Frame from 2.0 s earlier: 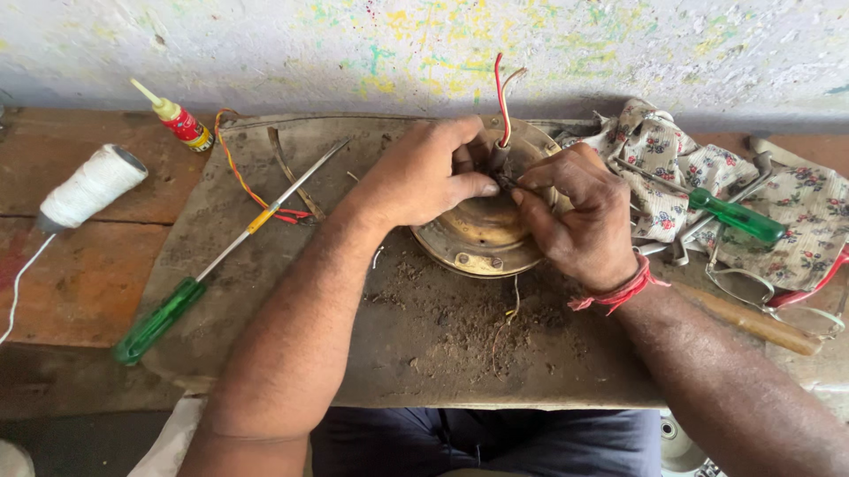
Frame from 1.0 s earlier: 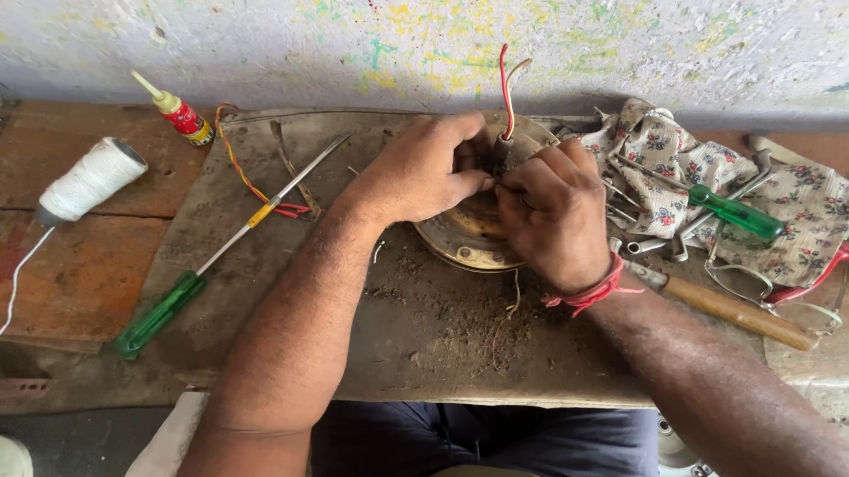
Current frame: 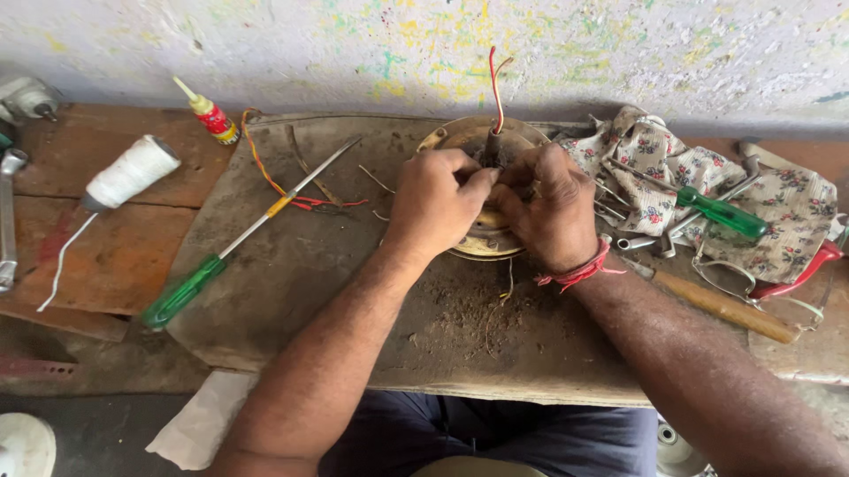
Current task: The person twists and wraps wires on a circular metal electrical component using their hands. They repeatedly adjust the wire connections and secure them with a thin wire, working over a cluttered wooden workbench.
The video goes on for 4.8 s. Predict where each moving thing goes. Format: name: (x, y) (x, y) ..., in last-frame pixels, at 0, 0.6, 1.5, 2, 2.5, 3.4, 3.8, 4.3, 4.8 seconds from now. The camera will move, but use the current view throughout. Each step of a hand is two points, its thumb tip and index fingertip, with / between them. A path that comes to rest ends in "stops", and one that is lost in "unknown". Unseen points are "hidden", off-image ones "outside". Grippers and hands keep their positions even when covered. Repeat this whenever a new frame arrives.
left hand: (495, 172)/(482, 177) (484, 176)/(470, 179) (482, 194)/(474, 182) (486, 196)/(479, 195) (474, 182)/(465, 188) (483, 171)/(471, 181) (485, 167)/(471, 169) (491, 166)/(479, 172) (489, 177)/(477, 177)
right hand: (495, 187)/(524, 170) (510, 205)/(513, 176) (503, 192)/(502, 178) (511, 176)/(506, 172) (519, 169)/(519, 153) (513, 180)/(516, 149) (514, 172)/(516, 126) (515, 168)/(496, 133) (515, 172)/(498, 137)

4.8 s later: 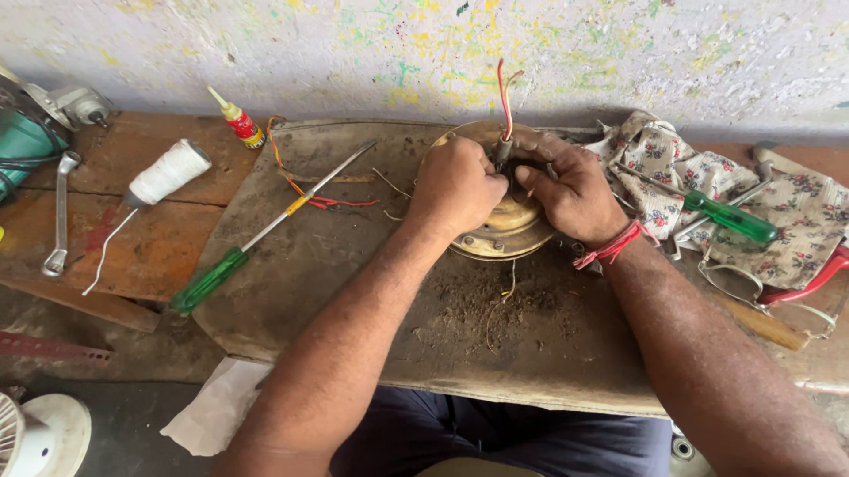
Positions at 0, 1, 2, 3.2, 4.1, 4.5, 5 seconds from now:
floral cloth rag: (666, 170) (666, 170) (666, 170) (666, 170) (666, 170) (608, 155) (588, 147)
left hand: (498, 180)/(486, 180) (496, 170)/(485, 170) (494, 179)/(484, 178) (505, 176)/(490, 173) (510, 143)/(493, 139) (487, 123)/(475, 135) (491, 126)/(483, 134)
right hand: (521, 174)/(505, 141) (522, 174)/(507, 146) (519, 178)/(504, 146) (520, 179)/(505, 149) (593, 138)/(601, 124) (642, 184)/(626, 174) (640, 131)/(636, 118)

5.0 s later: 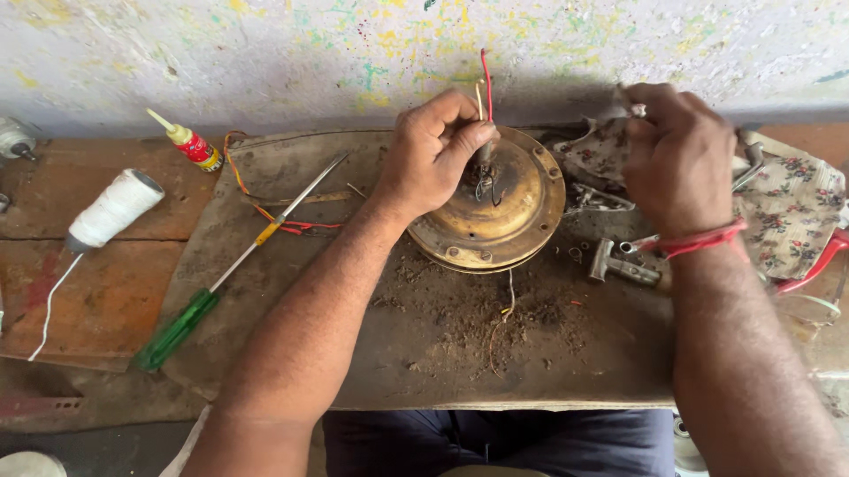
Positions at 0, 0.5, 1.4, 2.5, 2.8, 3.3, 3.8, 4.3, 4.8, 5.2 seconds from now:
round brass fan motor housing with wires: (488, 200) (489, 202) (490, 204) (492, 203) (492, 202) (472, 186) (476, 184) (486, 202) stops
short green-handled screwdriver: (764, 228) (764, 228) (764, 228) (764, 228) (764, 228) (764, 228) (691, 214) (634, 204) (628, 223) (620, 227)
floral cloth rag: (610, 152) (625, 136) (657, 149) (657, 149) (657, 149) (622, 132) (621, 146) (661, 149) stops
left hand: (488, 128)/(479, 137) (488, 164)/(507, 142) (506, 162)/(506, 142) (500, 156)/(503, 136) (510, 155)/(501, 144) (448, 106)/(451, 113) (447, 103)/(452, 111) (497, 141)/(491, 139) (496, 141)/(495, 133) (498, 134)/(493, 128)
right hand: (641, 118)/(635, 104) (631, 149)/(631, 145) (519, 181)/(521, 166) (531, 191)/(534, 186) (544, 166)/(547, 163) (632, 168)/(624, 163) (657, 121)/(643, 113) (533, 178)/(518, 166) (518, 188)/(510, 171) (515, 182)/(505, 171)

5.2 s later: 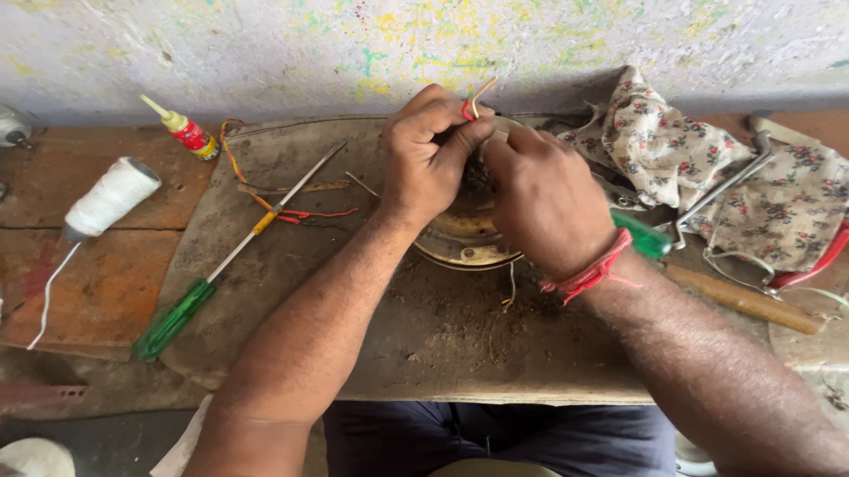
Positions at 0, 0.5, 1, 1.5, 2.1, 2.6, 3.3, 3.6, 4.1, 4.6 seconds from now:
short green-handled screwdriver: (617, 223) (609, 220) (602, 218) (637, 257) (689, 199) stops
left hand: (490, 122)/(485, 116) (481, 106)/(469, 120) (478, 105)/(466, 120) (493, 112)/(480, 121) (486, 123)/(476, 130) (485, 125)/(482, 124) (490, 128)/(487, 120) stops
right hand: (509, 173)/(499, 162) (502, 171)/(505, 160) (498, 170)/(497, 159) (548, 163)/(547, 152) (523, 197)/(528, 181) (500, 198)/(505, 185) (506, 182)/(521, 182) (503, 187)/(516, 181) (494, 176)/(514, 174) (500, 166)/(505, 165)

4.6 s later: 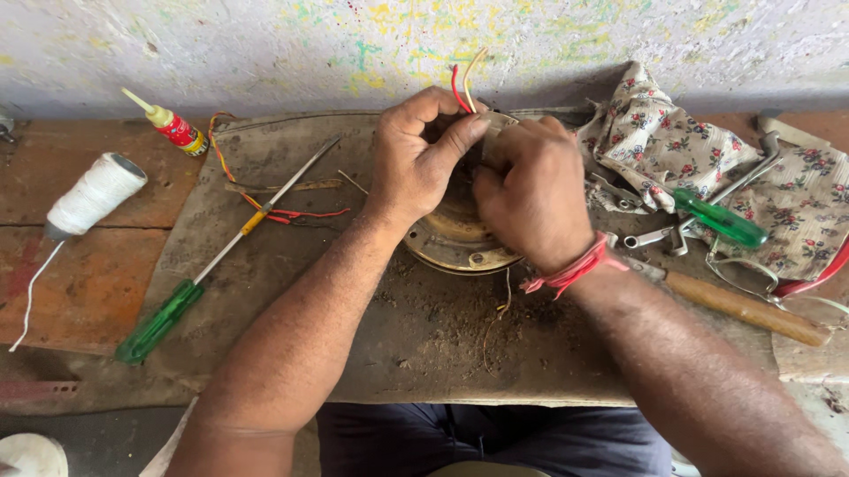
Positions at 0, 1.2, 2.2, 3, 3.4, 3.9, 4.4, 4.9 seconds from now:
left hand: (483, 120)/(478, 114) (481, 122)/(474, 119) (488, 133)/(477, 122) (486, 131)/(475, 120) (481, 129)/(475, 120) (478, 132)/(469, 121) (455, 113)/(460, 121) (460, 107)/(463, 113)

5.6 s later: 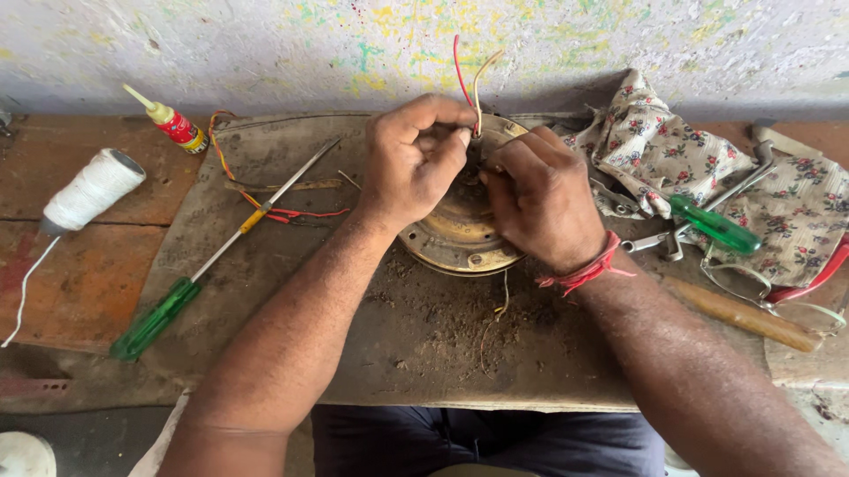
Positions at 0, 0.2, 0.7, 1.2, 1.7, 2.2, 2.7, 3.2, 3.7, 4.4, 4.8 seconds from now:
left hand: (458, 131)/(469, 122) (470, 136)/(466, 131) (471, 129)/(456, 128) (473, 121)/(461, 133) (490, 140)/(470, 139) (482, 130)/(462, 134) (470, 112)/(453, 120) (480, 129)/(475, 132) (464, 117)/(450, 129) (475, 136)/(468, 130) (466, 116)/(457, 120)
right hand: (494, 174)/(498, 169) (490, 167)/(495, 163) (493, 181)/(497, 164) (487, 176)/(479, 148) (485, 181)/(470, 140) (474, 177)/(468, 151) (485, 177)/(469, 152) (482, 177)/(469, 156) (478, 178)/(469, 153) (627, 165)/(620, 157) (621, 179)/(626, 167)

